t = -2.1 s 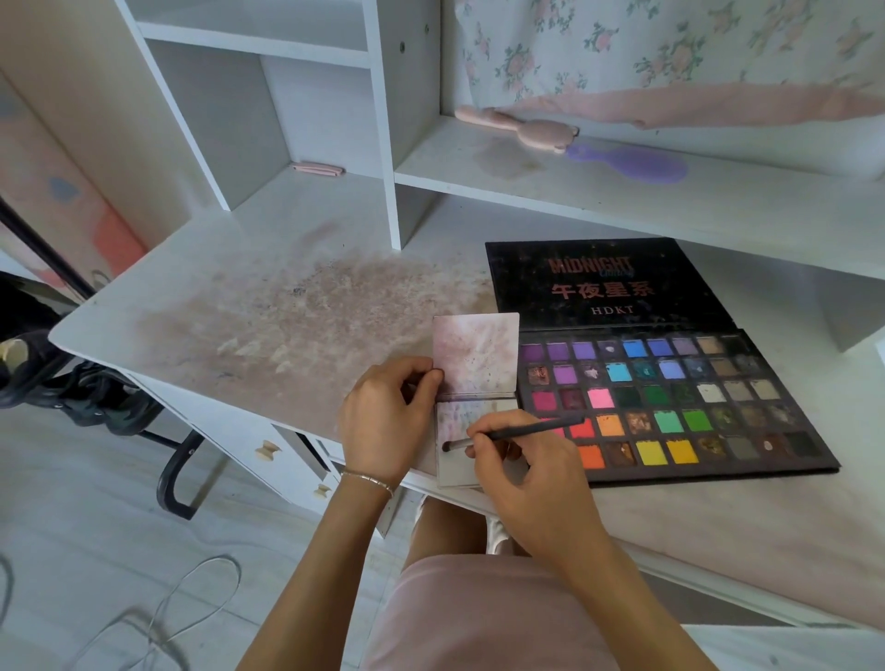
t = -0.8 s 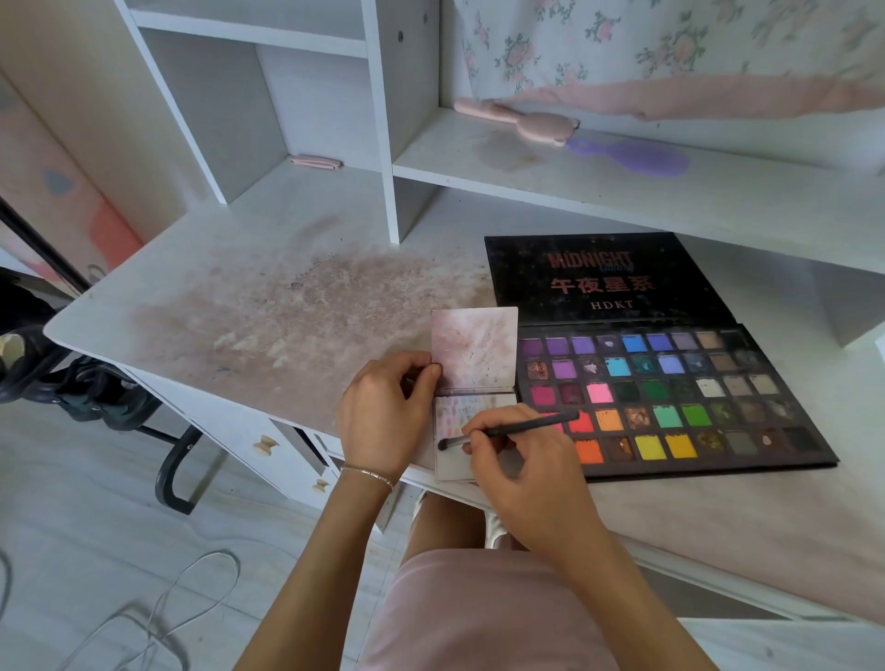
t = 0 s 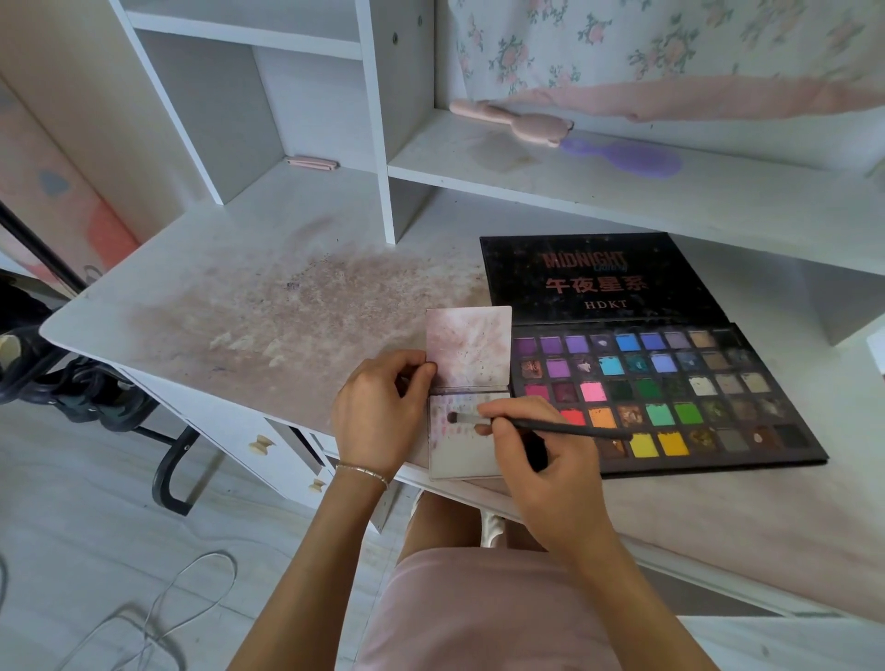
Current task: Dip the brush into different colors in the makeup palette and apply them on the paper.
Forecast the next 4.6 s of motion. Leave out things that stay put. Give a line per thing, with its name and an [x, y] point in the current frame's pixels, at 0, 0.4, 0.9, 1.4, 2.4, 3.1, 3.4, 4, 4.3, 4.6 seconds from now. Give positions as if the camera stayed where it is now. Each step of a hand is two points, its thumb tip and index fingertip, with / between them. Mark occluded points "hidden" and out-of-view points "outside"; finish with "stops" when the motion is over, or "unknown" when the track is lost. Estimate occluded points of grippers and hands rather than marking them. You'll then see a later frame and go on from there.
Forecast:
black makeup brush: [539, 425] [673, 438] [679, 451] [676, 449] [635, 439] [516, 436] stops
right hand: [496, 416]/[477, 404] [610, 414]/[599, 413] [610, 441]/[615, 449] [609, 443]/[614, 451] [575, 437]/[569, 439] [474, 440]/[469, 437] [474, 441]/[469, 437] [476, 438]/[471, 434] [476, 439]/[470, 437] [477, 442]/[468, 442]

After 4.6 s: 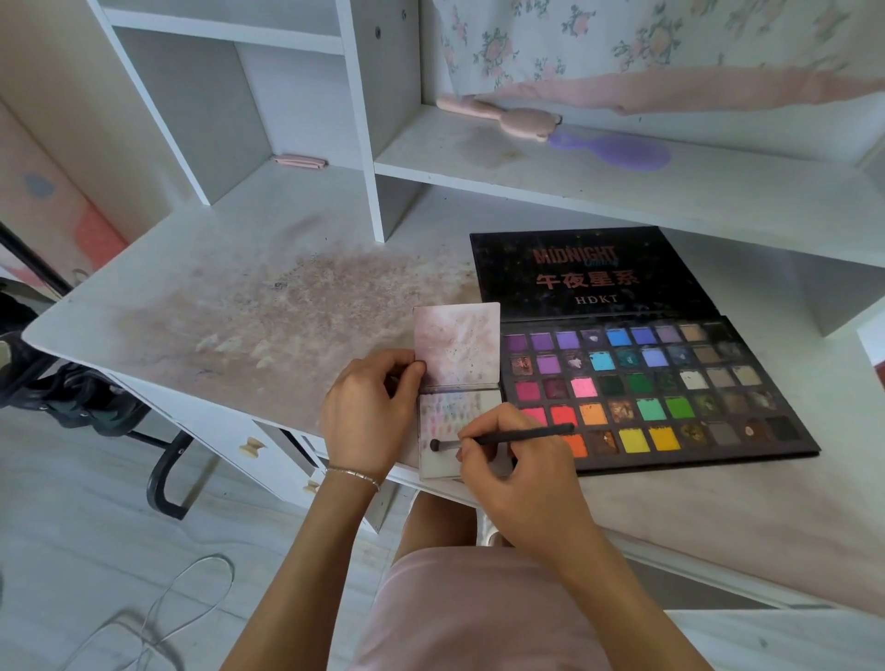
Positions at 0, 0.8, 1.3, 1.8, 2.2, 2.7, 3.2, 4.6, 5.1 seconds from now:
black makeup brush: [503, 436] [703, 442] [694, 440] [695, 440] [700, 442] [530, 431] [507, 438] [506, 443] [523, 441]
right hand: [465, 440]/[456, 441] [634, 432]/[625, 428] [628, 441]/[623, 442] [628, 439]/[622, 441] [630, 438]/[626, 437] [481, 437]/[479, 437] [466, 438]/[461, 436] [467, 443]/[462, 439] [476, 438]/[467, 440]

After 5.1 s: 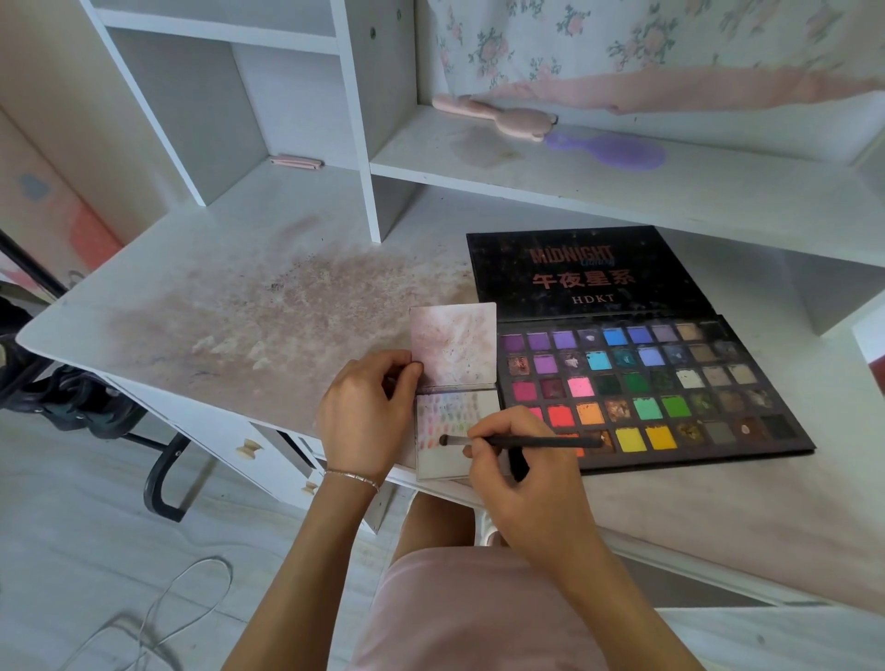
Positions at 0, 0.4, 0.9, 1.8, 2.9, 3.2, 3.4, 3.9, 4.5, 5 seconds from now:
black makeup brush: [520, 441] [607, 445] [745, 431] [720, 428] [537, 438] [518, 442] stops
right hand: [473, 439]/[464, 440] [547, 431]/[531, 421] [667, 418]/[665, 425] [654, 424]/[655, 434] [484, 437]/[481, 438] [474, 438]/[471, 437] [472, 438]/[470, 437] [473, 440]/[471, 439] [475, 438]/[472, 438] [470, 444]/[467, 444]

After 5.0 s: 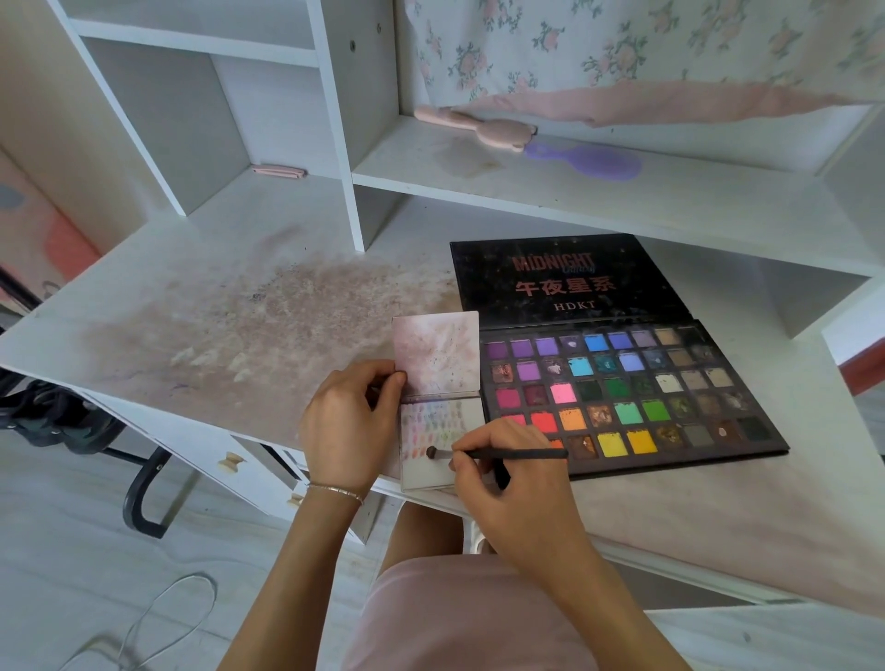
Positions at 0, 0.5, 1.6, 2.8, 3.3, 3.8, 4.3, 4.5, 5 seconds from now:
black makeup brush: [498, 454] [548, 446] [726, 443] [676, 450] [511, 455] stops
right hand: [454, 454]/[451, 454] [504, 439]/[499, 438] [656, 436]/[658, 444] [602, 440]/[602, 445] [462, 454]/[457, 450] stops

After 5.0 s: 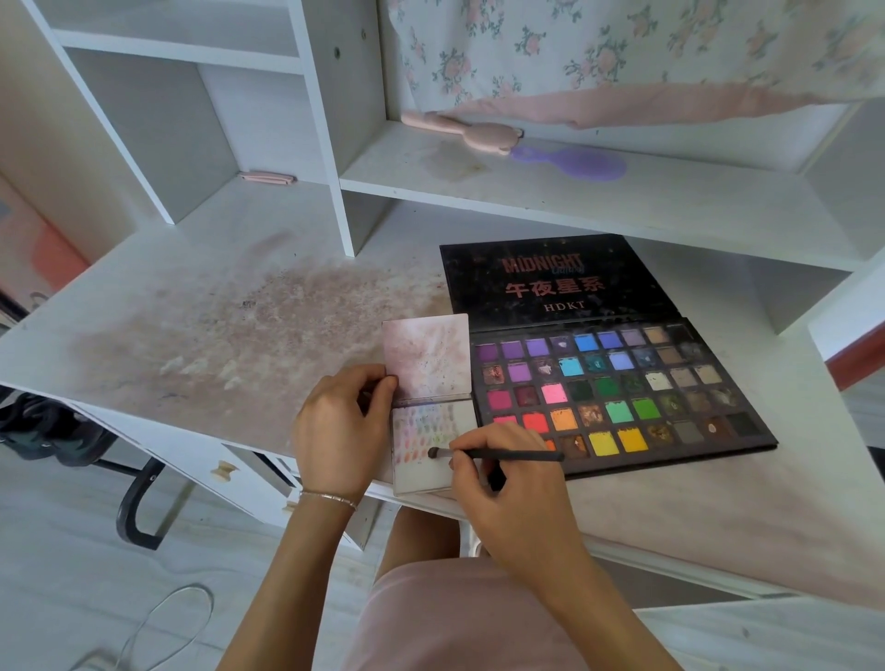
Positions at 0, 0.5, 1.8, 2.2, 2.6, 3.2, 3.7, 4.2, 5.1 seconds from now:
black makeup brush: [496, 454] [571, 452] [745, 445] [745, 443] [752, 450] [558, 446] [508, 450] stops
right hand: [453, 452]/[448, 448] [514, 439]/[500, 430] [676, 434]/[674, 436] [679, 433]/[678, 433] [677, 435]/[681, 434] [499, 442]/[500, 443] [461, 449]/[458, 447] stops

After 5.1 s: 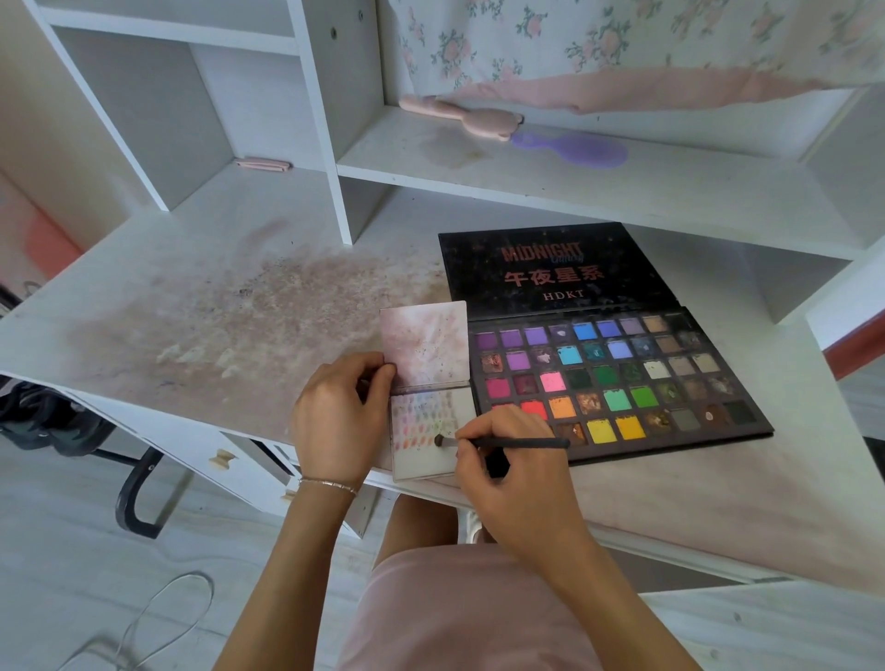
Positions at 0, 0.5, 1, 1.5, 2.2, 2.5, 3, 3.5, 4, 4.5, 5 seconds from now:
black makeup brush: [503, 441] [526, 439] [673, 447] [788, 438] [774, 440] [779, 440] [611, 436] [521, 438] stops
right hand: [459, 439]/[456, 440] [473, 434]/[470, 438] [605, 421]/[595, 409] [710, 417]/[709, 413] [706, 421]/[706, 415] [707, 419]/[709, 416] [545, 429]/[549, 431] [473, 432]/[469, 432] stops

